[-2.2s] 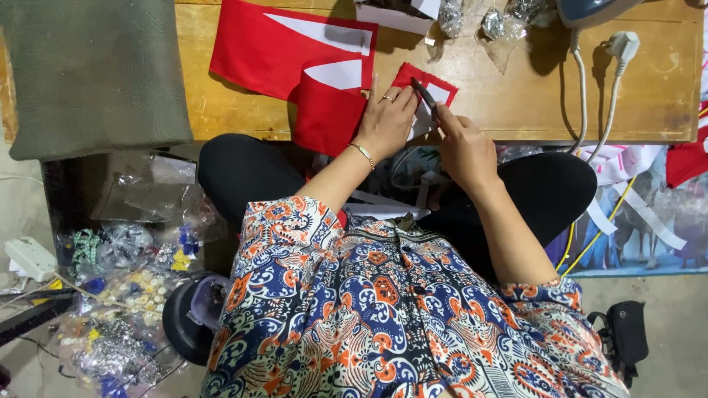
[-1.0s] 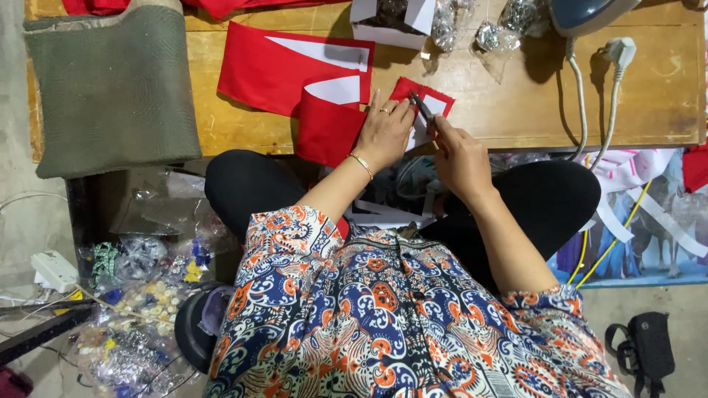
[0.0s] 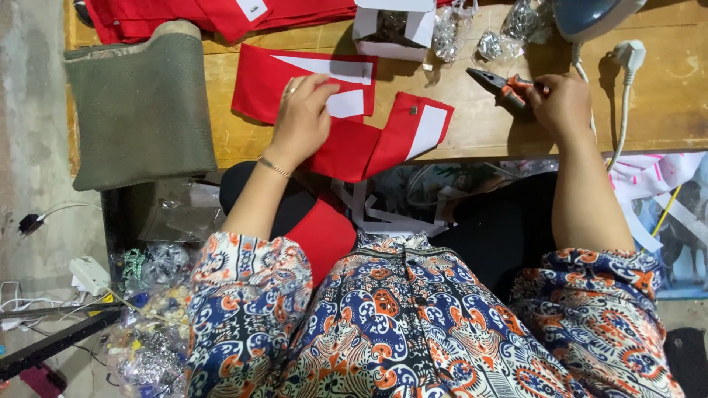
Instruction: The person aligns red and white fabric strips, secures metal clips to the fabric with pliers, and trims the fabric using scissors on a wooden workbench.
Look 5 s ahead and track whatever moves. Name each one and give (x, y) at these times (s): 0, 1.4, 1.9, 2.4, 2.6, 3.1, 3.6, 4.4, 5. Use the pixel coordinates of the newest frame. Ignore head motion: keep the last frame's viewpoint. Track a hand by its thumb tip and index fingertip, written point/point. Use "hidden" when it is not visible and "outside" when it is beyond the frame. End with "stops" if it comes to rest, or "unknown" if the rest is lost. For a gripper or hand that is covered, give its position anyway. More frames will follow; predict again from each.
orange-handled pliers: (511, 90) (531, 102) stops
red and white fabric strip: (337, 127) outside outside outside outside outside outside outside hidden
red and white fabric strip: hidden hidden outside outside outside outside (362, 14) (360, 44) (319, 71)
small white cardboard box: (394, 29) (394, 29) (394, 29) (394, 29) outside (403, 19) stops
left hand: (321, 103)/(337, 85) (151, 78)/(156, 80) outside (352, 13)/(360, 4) (348, 12)/(356, 10) outside (290, 47)/(287, 48) (381, 111)/(374, 84) (388, 83)/(387, 80)

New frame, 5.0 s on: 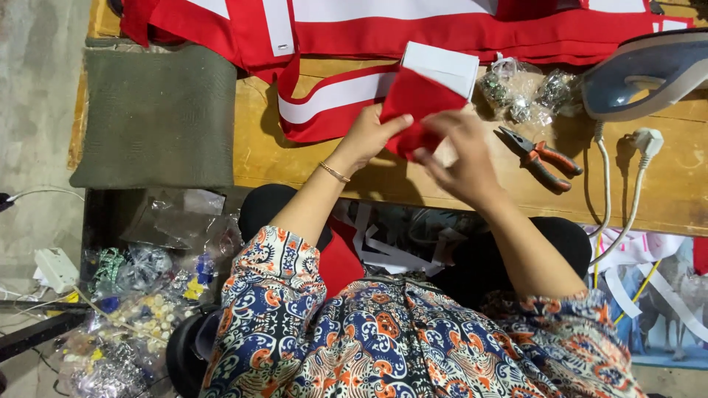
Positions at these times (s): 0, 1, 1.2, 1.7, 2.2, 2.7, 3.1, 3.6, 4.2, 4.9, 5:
red and white fabric strip: (354, 97) (423, 138) (424, 134) (408, 137) (385, 118) (356, 109) (359, 104) (359, 99) (352, 100) stops
left hand: (416, 117)/(415, 115) (403, 128)/(402, 129) (403, 127)/(397, 134) (401, 150)/(403, 149) (399, 135)/(398, 136) (393, 127)/(394, 118) (394, 132)/(403, 127) (397, 131)/(400, 125) (416, 138)/(422, 129) (412, 129)/(420, 123) (411, 129)/(420, 123)
right hand: (419, 148)/(428, 122) (541, 120)/(537, 120) (576, 124)/(584, 106) (557, 120)/(560, 125) (558, 121)/(560, 114) (568, 119)/(565, 115) (577, 120)/(568, 111) (582, 116)/(571, 111) (425, 131)/(434, 112) (433, 122)/(434, 122) (428, 124)/(429, 123)

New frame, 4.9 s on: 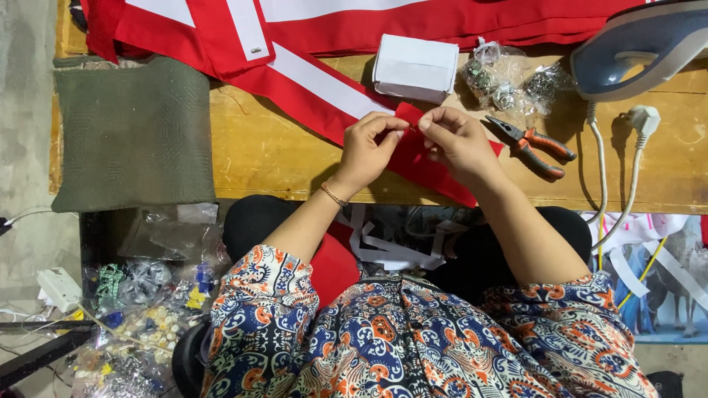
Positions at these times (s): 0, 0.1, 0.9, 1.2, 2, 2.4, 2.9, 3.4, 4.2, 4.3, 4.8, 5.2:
small metal clip: (417, 126) (414, 128) (419, 136) (415, 136) (402, 137) (401, 133) (402, 133) (402, 135) hidden hidden hidden hidden
left hand: (401, 132)/(408, 126) (400, 132)/(408, 126) (390, 133)/(395, 123) (391, 138)/(384, 119) (389, 128)/(394, 126) (393, 129)/(397, 130) (392, 130)/(397, 130) (402, 141)/(402, 130) (373, 136)/(370, 137) stops
right hand: (421, 124)/(423, 123) (416, 126)/(417, 125) (429, 146)/(431, 140) (417, 144)/(421, 142) (404, 136)/(406, 133) (402, 132)/(404, 133) (401, 132)/(404, 135) (402, 133)/(404, 136) (381, 138)/(383, 142) (380, 139)/(382, 143) stops

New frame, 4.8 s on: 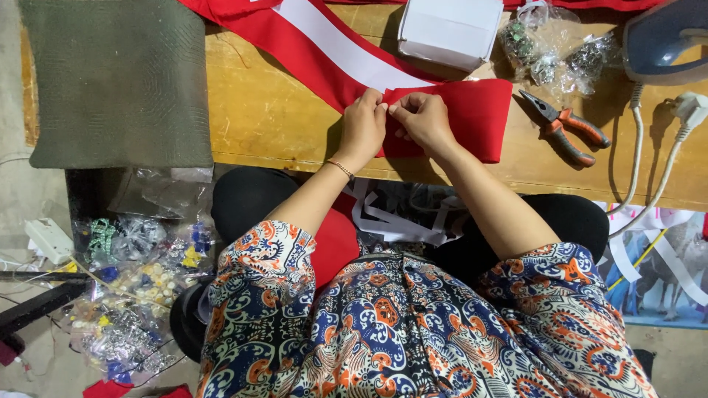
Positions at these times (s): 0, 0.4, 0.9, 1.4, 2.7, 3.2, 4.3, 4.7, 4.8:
left hand: (382, 105)/(380, 104) (382, 105)/(382, 102) (384, 103)/(383, 99) (401, 99)/(405, 92) (411, 112)/(414, 91) (411, 112)/(414, 94) (414, 110)/(415, 94) stops
right hand: (390, 107)/(392, 112) (390, 107)/(392, 111) (393, 108)/(394, 109) (406, 109)/(408, 98) (418, 103)/(417, 104) (419, 101)/(420, 104) (417, 99)/(416, 101) (417, 101)/(419, 102) (417, 103)/(423, 102)

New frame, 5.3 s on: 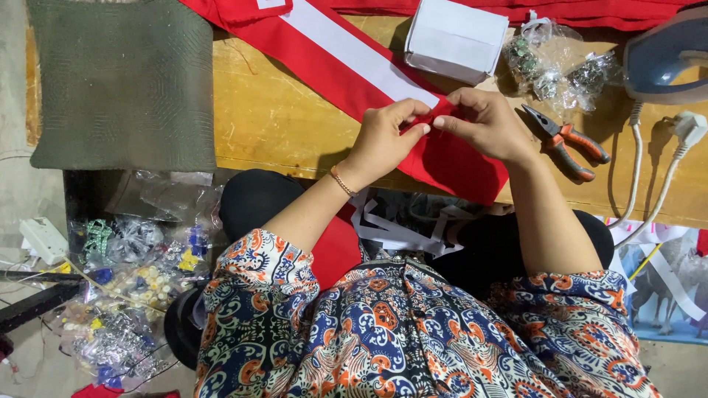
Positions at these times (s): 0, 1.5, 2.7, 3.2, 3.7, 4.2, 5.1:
red and white fabric strip: (363, 70) (362, 67) (366, 67) (367, 64) (362, 65) (364, 67) (383, 60)
left hand: (425, 127)/(432, 109) (431, 120)/(433, 114) (422, 127)/(424, 130) (431, 110)/(433, 114) (421, 108)/(443, 92) (425, 134)/(428, 135) (415, 136)/(413, 130)
right hand: (429, 126)/(432, 113) (447, 119)/(448, 115) (445, 131)/(435, 134) (454, 117)/(442, 128) (442, 152)/(431, 155) (438, 137)/(439, 150) (472, 107)/(466, 112)

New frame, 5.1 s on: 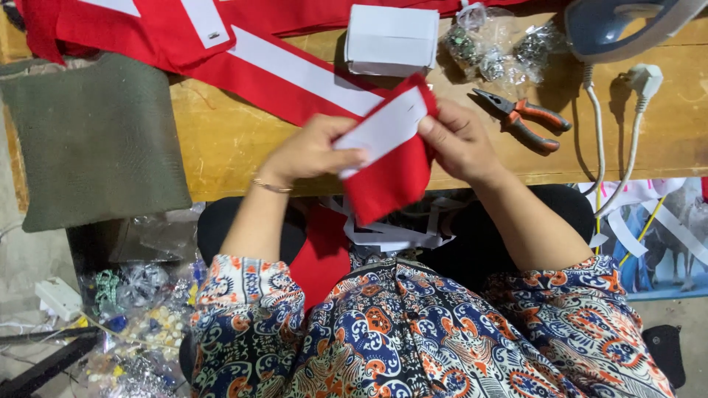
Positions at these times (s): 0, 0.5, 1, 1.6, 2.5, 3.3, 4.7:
red and white fabric strip: (321, 88) (320, 90) (316, 85) (314, 87) (309, 89) stops
left hand: (367, 153)/(365, 148) (383, 143)/(396, 133) (381, 133)/(370, 96) (374, 132)/(372, 96) (389, 118)/(392, 112) (393, 133)/(394, 129) (390, 132)/(391, 129)
right hand: (415, 116)/(411, 121) (408, 143)/(420, 112) (508, 83)/(505, 78) (508, 84)/(488, 67) (486, 77)/(492, 79) (475, 74)/(488, 84) (405, 132)/(406, 132)

